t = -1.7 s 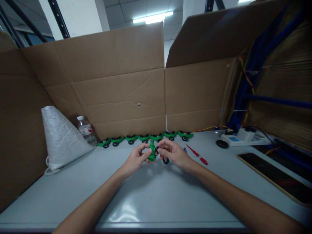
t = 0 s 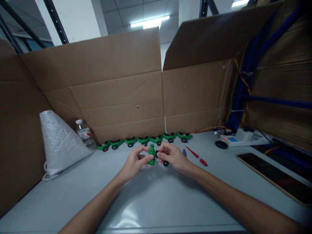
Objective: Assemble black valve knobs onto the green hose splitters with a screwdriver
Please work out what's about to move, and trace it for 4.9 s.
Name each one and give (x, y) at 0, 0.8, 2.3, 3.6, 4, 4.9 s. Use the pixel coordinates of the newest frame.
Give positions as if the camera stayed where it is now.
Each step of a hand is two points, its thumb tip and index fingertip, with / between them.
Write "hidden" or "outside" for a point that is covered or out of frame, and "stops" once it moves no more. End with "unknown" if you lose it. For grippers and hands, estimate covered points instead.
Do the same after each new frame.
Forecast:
green hose splitter: (152, 155) (153, 153) (152, 153) (144, 153) stops
left hand: (153, 157)/(151, 154) (154, 152)/(150, 153) (155, 162)/(156, 155) (142, 144)/(147, 145) (141, 142)/(148, 145) (143, 144)/(147, 144)
right hand: (156, 154)/(161, 154) (159, 149)/(161, 154) (157, 149)/(161, 159) (171, 139)/(170, 142) (173, 142)/(173, 145) (171, 157)/(170, 158)

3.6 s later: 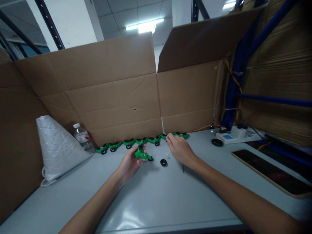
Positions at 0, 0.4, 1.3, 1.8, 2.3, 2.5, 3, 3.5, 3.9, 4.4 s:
green hose splitter: (142, 155) (140, 155) (141, 153) (143, 156) (147, 160) (148, 160) (148, 160) (148, 155) (149, 157) (156, 168)
left hand: (140, 146)/(145, 146) (139, 144)/(145, 146) (141, 145)/(145, 146) (143, 147)/(146, 148) (149, 152)/(149, 154) (150, 154)/(150, 156) (151, 156)/(148, 156) (152, 157)/(150, 152) (153, 158)/(149, 154) (156, 167)/(154, 166)
right hand: (168, 140)/(167, 143) (170, 143)/(170, 145) (169, 158)/(168, 158) (167, 155)/(168, 157) (154, 152)/(156, 153) (153, 153)/(155, 154) (153, 155)/(154, 156) (153, 154)/(155, 156) (154, 152)/(156, 156) (154, 161)/(155, 164)

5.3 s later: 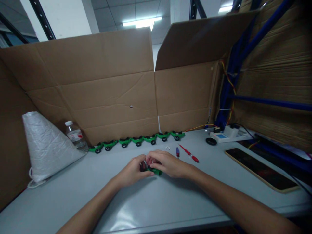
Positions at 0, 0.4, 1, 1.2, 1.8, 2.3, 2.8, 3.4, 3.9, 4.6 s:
green hose splitter: (155, 170) (156, 168) (156, 167) (157, 168) (161, 177) stops
black valve knob: hidden (153, 168) (151, 167) (152, 168) (156, 171) stops
purple-handled screwdriver: (178, 153) (179, 159) (181, 165) (178, 159) (157, 150) (154, 151) (153, 152) (152, 153) stops
left hand: (154, 174)/(150, 167) (152, 170)/(151, 166) (153, 171)/(151, 167) (153, 171)/(152, 168) (155, 174)/(157, 172) (156, 177)/(155, 173) (156, 179)/(156, 173) stops
right hand: (151, 166)/(149, 166) (158, 147)/(158, 150) (175, 147)/(174, 144) (172, 139)/(171, 139) (155, 148)/(152, 147) (153, 150)/(151, 148) (150, 151)/(152, 151) (152, 147)/(147, 150) (153, 145)/(149, 151) (150, 149)/(148, 152)

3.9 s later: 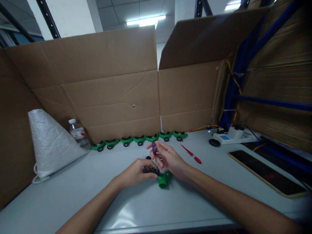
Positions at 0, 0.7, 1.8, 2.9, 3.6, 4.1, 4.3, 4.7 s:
left hand: (159, 178)/(160, 174) (159, 178)/(160, 174) (161, 178)/(161, 175) (159, 180)/(152, 177) (159, 180)/(162, 176) (163, 182)/(157, 178) (160, 181)/(160, 176) (161, 183)/(160, 178)
right hand: (156, 145)/(151, 150) (153, 149)/(150, 151) (151, 154)/(150, 146) (149, 157)/(156, 155) (154, 152)/(151, 157) (151, 153)/(154, 155) (153, 151)/(154, 157) (151, 153)/(153, 160)

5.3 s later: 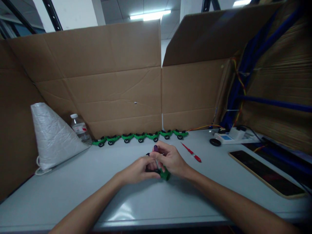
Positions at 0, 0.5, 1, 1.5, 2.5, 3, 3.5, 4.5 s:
green hose splitter: (164, 174) (165, 178) (164, 177) (164, 173) (163, 170) (160, 171) (154, 154) (149, 152)
black valve knob: (159, 172) (158, 172) (159, 172) (158, 171) (156, 167) (156, 166) (155, 161) (154, 151)
purple-handled screwdriver: (156, 152) (154, 153) (155, 151) (156, 150) (165, 139) (159, 155) (164, 145) (161, 146)
left hand: (162, 179)/(160, 173) (159, 177)/(163, 173) (160, 177)/(161, 174) (160, 178)/(157, 171) (159, 171)/(159, 166) (158, 174)/(155, 166) (152, 151)/(152, 150) (150, 148)/(153, 147)
right hand: (151, 154)/(155, 157) (154, 150)/(151, 152) (154, 151)/(152, 153) (153, 151)/(154, 152) (163, 138)/(162, 142) (154, 159)/(155, 160) (154, 146)/(157, 150) (153, 147)/(159, 152)

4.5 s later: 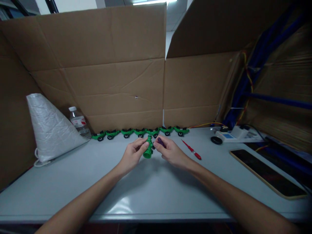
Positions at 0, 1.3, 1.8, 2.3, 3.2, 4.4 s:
green hose splitter: (148, 148) (150, 145) (150, 145) (151, 148) (156, 156) (165, 172)
black valve knob: (153, 147) hidden hidden hidden (157, 150) (160, 168)
purple-handled screwdriver: (161, 142) (159, 143) (160, 140) (159, 142) (176, 131) (161, 145)
left hand: (149, 144)/(153, 143) (148, 152)/(153, 140) (150, 149)/(152, 138) (150, 141)/(155, 143) (157, 157)/(153, 149) (162, 172)/(157, 170)
right hand: (153, 143)/(158, 148) (153, 144)/(156, 147) (154, 139)/(158, 146) (155, 143)/(157, 146) (175, 125)/(172, 134) (155, 145)/(156, 149)

